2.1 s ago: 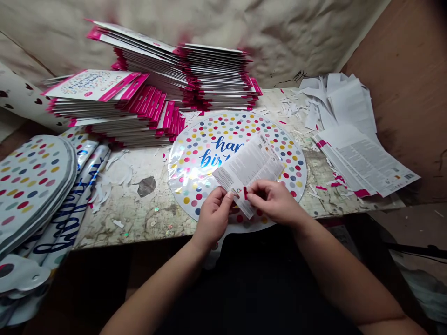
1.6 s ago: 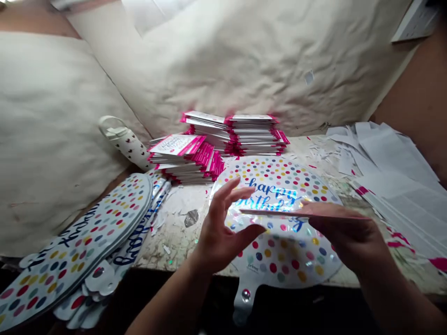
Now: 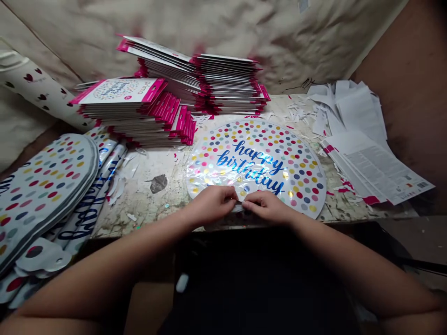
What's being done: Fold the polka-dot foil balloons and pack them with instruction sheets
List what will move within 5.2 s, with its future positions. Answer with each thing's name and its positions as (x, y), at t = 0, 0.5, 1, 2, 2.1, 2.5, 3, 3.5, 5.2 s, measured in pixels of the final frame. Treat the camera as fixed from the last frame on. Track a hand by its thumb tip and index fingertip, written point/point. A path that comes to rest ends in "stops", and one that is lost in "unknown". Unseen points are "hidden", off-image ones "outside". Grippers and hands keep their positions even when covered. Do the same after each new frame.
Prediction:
polka-dot foil birthday balloon: (254, 167) (253, 165) (255, 166) (243, 141) (244, 140) (246, 148) (244, 147) (246, 153) (224, 144)
polka-dot foil birthday balloon: hidden hidden (238, 230) (232, 187) (234, 187) (249, 191) (245, 189) stops
left hand: (233, 203)/(235, 204) (209, 205)/(202, 166) (213, 204)/(229, 193) (196, 148)/(192, 154) (197, 146)/(193, 151) (236, 210)/(249, 204) (241, 173)/(237, 153) (244, 178)/(242, 159) (189, 175)/(195, 172)
right hand: (242, 203)/(249, 214) (252, 201)/(250, 206) (275, 222)/(254, 204) (295, 150)/(302, 157) (294, 150)/(302, 156) (296, 150)/(298, 157) (296, 142)/(303, 150) (259, 172)/(262, 155) (237, 157)/(235, 146)

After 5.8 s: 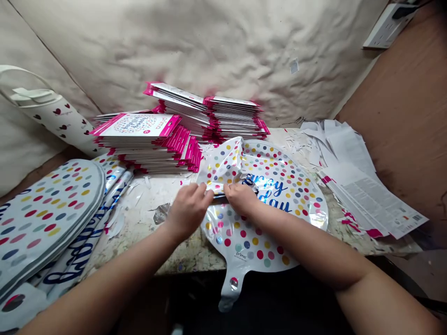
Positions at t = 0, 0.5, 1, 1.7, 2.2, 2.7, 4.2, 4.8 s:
polka-dot foil birthday balloon: (223, 169) (355, 111) (251, 192) (271, 186) (260, 182) (245, 192) (249, 219) (250, 219)
polka-dot foil birthday balloon: (264, 200) (250, 203) (245, 185) stops
left hand: (208, 200)/(210, 203) (205, 224)/(203, 193) (217, 189)/(217, 188) (260, 205)/(267, 203) (280, 207)/(275, 180) unknown
right hand: (227, 194)/(223, 191) (370, 124)/(374, 131) unknown

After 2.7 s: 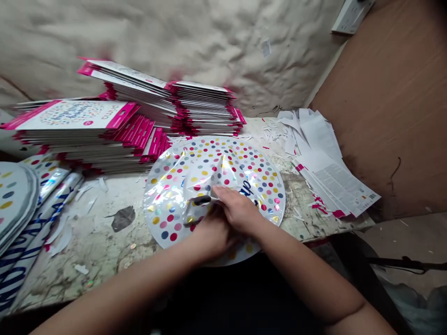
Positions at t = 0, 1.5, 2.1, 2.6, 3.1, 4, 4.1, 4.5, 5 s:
polka-dot foil birthday balloon: (217, 188) (223, 215) (224, 215) (219, 206) (218, 200) (222, 202) (226, 203) (244, 240) (241, 206)
right hand: (222, 204)/(208, 191) (258, 221)/(247, 213) (263, 226)/(252, 225) (264, 220)/(257, 223) (251, 184)/(254, 193) (251, 220)/(240, 213) (255, 222)/(250, 199) (263, 243)/(246, 242) (253, 195)/(254, 205)

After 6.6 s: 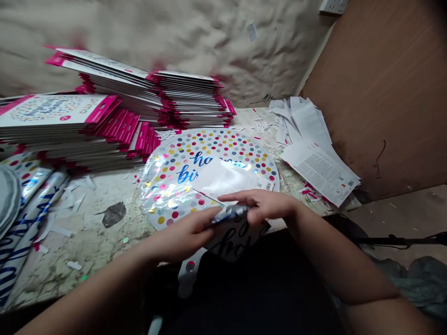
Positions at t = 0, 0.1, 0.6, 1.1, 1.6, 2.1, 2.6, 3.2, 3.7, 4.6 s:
polka-dot foil birthday balloon: (233, 230) (232, 228) (272, 158) (250, 178) (245, 188) (235, 181) (227, 178) (213, 174) (217, 168) hidden
pink and white balloon packet: (234, 181) (234, 181) (226, 187) (214, 232) (214, 240) (211, 228) (213, 228) (215, 170) (217, 168) (239, 217)
left hand: (224, 232)/(236, 224) (221, 228)/(233, 223) (253, 221)/(251, 198) (232, 200)/(223, 193) (234, 204)/(227, 204) (224, 196)/(224, 201) (219, 196)/(222, 199) (202, 191)/(175, 158) (207, 185)/(176, 150) (226, 210)/(226, 224)
right hand: (234, 224)/(220, 204) (245, 238)/(224, 215) (281, 164)/(281, 159) (253, 176)/(253, 176) (251, 188)/(254, 185) (231, 181)/(239, 176) (230, 180)/(225, 175) (238, 180)/(234, 166) (232, 181)/(231, 164) (237, 182)/(234, 185)

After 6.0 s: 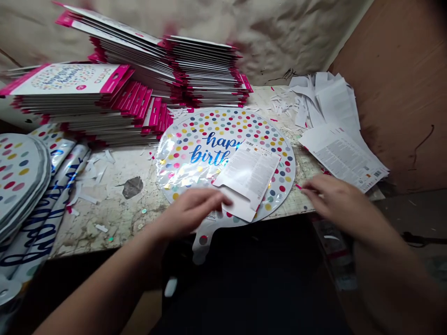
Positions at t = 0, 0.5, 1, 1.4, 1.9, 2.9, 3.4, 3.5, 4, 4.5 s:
pink and white balloon packet: (247, 179) (243, 182) (243, 181) (243, 183) (243, 176) (116, 99) (59, 74) stops
polka-dot foil birthday balloon: (222, 156) (222, 156) (222, 156) (222, 156) (222, 156) (222, 156) (231, 165) (229, 163) (235, 161) (232, 161)
left hand: (231, 204)/(238, 206) (233, 224)/(240, 216) (225, 227)/(237, 209) (225, 203)/(229, 208) (226, 193)/(231, 200) (54, 134)/(62, 99) unknown
right hand: (300, 195)/(297, 193) (258, 221)/(252, 216) (259, 221)/(249, 210) (263, 223)/(248, 212) (238, 213)/(234, 190) (256, 172)/(256, 145) (254, 218)/(239, 214) (255, 213)/(243, 213) (230, 199)/(234, 205) (235, 180)/(239, 187)

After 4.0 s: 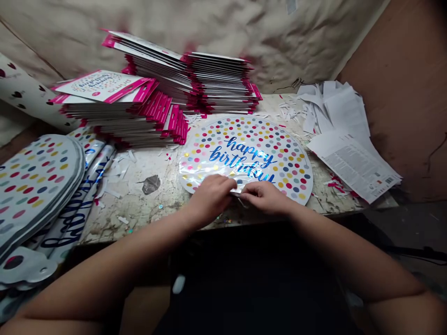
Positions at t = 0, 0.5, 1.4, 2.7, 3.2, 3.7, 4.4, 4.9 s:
polka-dot foil birthday balloon: (246, 162) (243, 162) (242, 162) (237, 158) (238, 159) (237, 172) (241, 176) (238, 162)
left hand: (230, 200)/(234, 199) (222, 217)/(231, 206) (222, 196)/(221, 200) (202, 220)/(189, 206) (188, 175)/(192, 153) (198, 209)/(212, 196) (179, 206)/(197, 195) (206, 166)/(207, 161)
right hand: (240, 198)/(244, 203) (246, 179)/(249, 187) (232, 202)/(239, 199) (261, 158)/(264, 163) (238, 194)/(240, 190) (298, 207)/(286, 183) (300, 191)/(289, 183) (282, 157)/(291, 162)

